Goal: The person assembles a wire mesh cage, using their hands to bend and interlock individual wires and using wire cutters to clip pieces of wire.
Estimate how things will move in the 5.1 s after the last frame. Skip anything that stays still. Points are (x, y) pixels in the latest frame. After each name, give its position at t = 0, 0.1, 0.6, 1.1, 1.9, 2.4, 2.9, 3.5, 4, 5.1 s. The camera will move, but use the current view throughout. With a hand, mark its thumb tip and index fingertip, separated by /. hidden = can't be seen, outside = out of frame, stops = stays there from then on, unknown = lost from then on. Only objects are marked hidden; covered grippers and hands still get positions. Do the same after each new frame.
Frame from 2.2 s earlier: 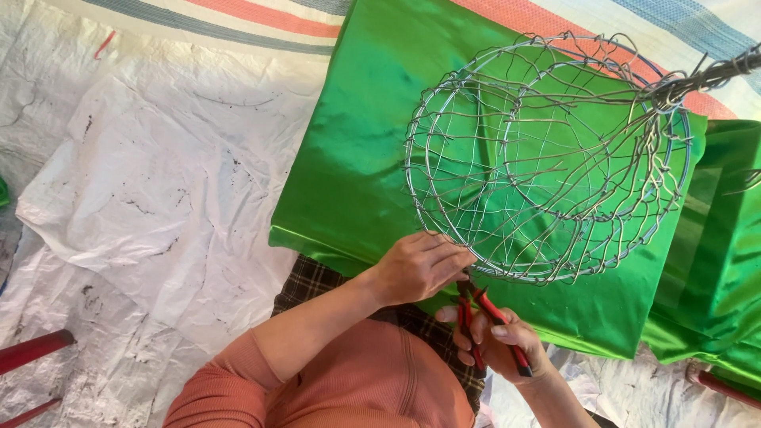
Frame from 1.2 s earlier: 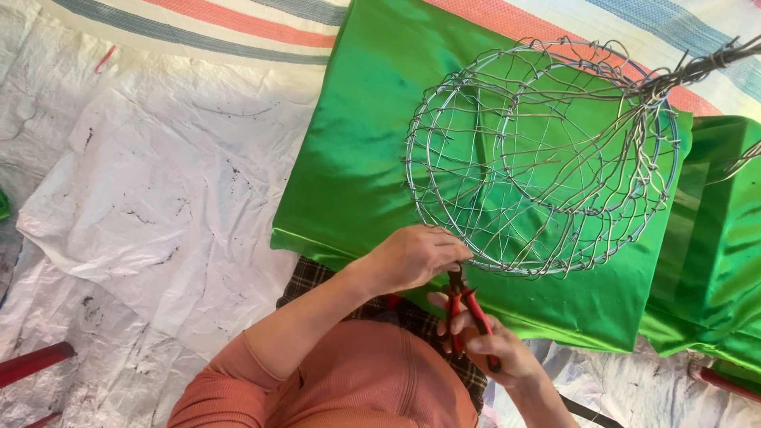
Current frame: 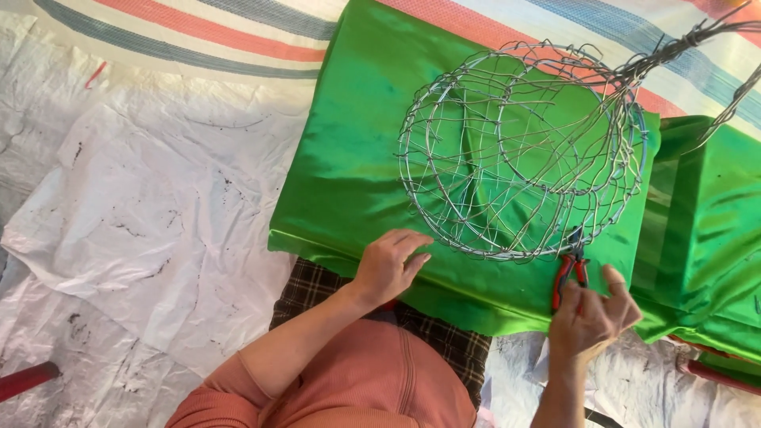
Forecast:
left hand: (428, 258)/(432, 244) (432, 255)/(433, 242) (465, 258)/(467, 243) (515, 243)/(504, 228) (505, 236)/(506, 229) (513, 232)/(513, 226) (517, 233)/(516, 227) (518, 233)/(511, 233) (511, 229)/(495, 242) (497, 251)/(519, 211)
right hand: (573, 280)/(569, 292) (551, 285)/(543, 299) (502, 251)/(508, 242) (498, 250)/(508, 247) (449, 269)/(470, 266) (462, 248)/(491, 257) (466, 244)/(486, 246) (465, 233)/(501, 244) (469, 238)/(489, 246) (470, 262)/(456, 258)

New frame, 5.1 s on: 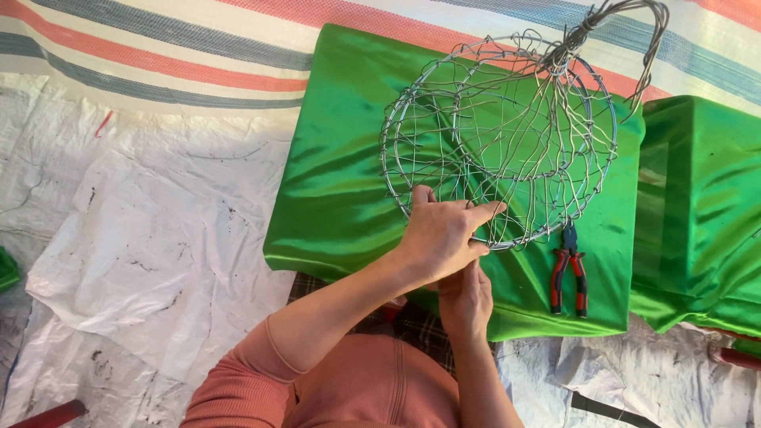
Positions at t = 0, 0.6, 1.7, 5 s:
left hand: (481, 249)/(497, 208) (476, 247)/(495, 213) (397, 209)/(401, 201) (333, 225)/(332, 214)
right hand: (463, 264)/(449, 261) (462, 251)/(446, 258) (492, 352)/(487, 341) unknown

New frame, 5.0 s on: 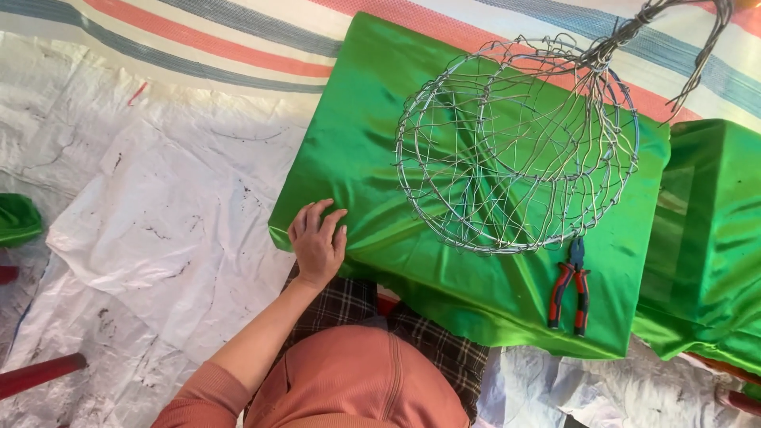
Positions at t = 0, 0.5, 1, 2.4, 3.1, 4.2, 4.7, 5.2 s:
long thin piece of wire: hidden hidden (415, 340) (329, 262) (247, 254) (237, 234) (248, 285) (243, 241)
left hand: (344, 224)/(345, 212) (369, 226)/(371, 215) (383, 298)/(416, 261) (226, 186)/(248, 203) (226, 279)/(262, 312) (210, 223)/(247, 260) (246, 316)/(288, 327) (236, 270)/(280, 286)

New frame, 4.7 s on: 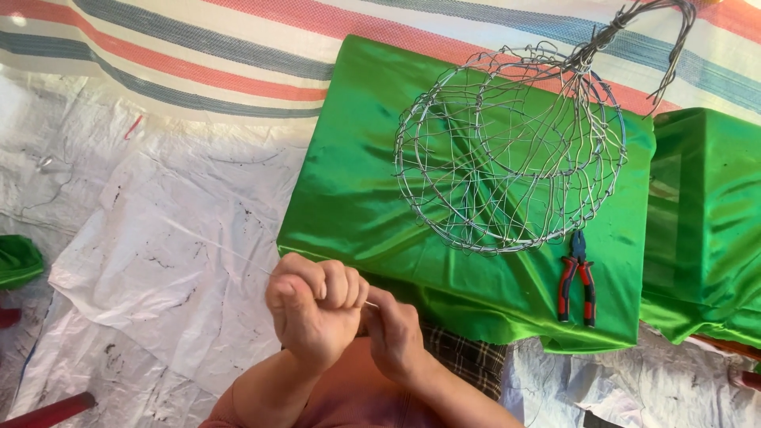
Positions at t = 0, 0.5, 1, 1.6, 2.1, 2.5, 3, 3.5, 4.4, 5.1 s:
red-handled wire cutters: (577, 277) (577, 277) (577, 277) (577, 277) (577, 277) (577, 277) (577, 277) (577, 277) (576, 266) (539, 345)
long thin piece of wire: (268, 275) (256, 236) (251, 215) (258, 227) (261, 273) (265, 332) (241, 244) (385, 279) (428, 277) (429, 270)
left hand: (284, 286)/(317, 298) (269, 247)/(304, 263) (254, 228)/(290, 257) (282, 262)/(317, 272) (296, 296)/(325, 304) (269, 352)/(314, 339) (260, 254)/(296, 290) (381, 289)/(380, 300) (413, 298)/(433, 297) (411, 286)/(421, 265)
right hand: (370, 307)/(357, 293) (362, 314)/(359, 326) (372, 314)/(367, 340) (365, 310)/(374, 345) (373, 308)/(370, 343) (370, 290)/(373, 323) (354, 330)/(362, 357) (411, 356)/(412, 330) (558, 278)/(577, 285) (518, 384)/(535, 361)

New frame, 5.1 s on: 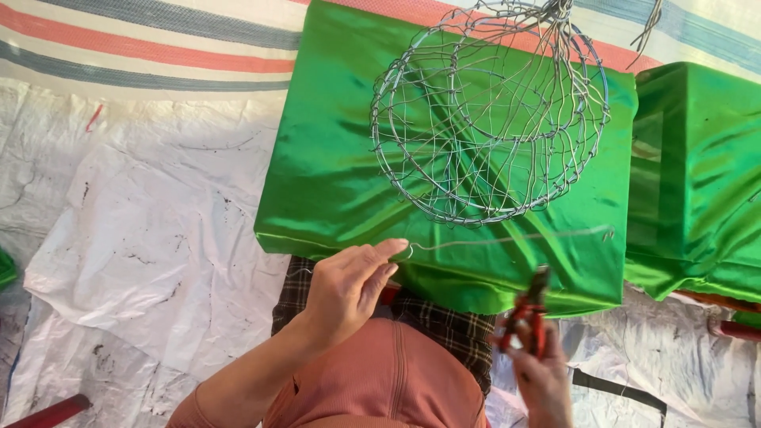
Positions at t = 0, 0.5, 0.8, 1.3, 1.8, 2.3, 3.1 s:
red-handled wire cutters: (528, 314) (447, 310) (430, 310) (425, 313) (425, 324) (431, 339) (434, 347)
long thin piece of wire: (411, 247) (409, 251) (412, 261) (406, 264) (406, 279) (409, 291) (411, 303)
left hand: (393, 264)/(403, 242) (394, 267)/(408, 260) (385, 271)/(404, 257) (384, 273)/(398, 267) (409, 290)/(411, 291) (410, 300)/(416, 305) (406, 306)/(421, 312)
right hand: (509, 353)/(524, 330) (438, 353)/(448, 328) (429, 356)/(437, 328) (430, 362)/(439, 331) (420, 363)/(432, 349) (434, 387)/(442, 357) (435, 389)/(415, 349)

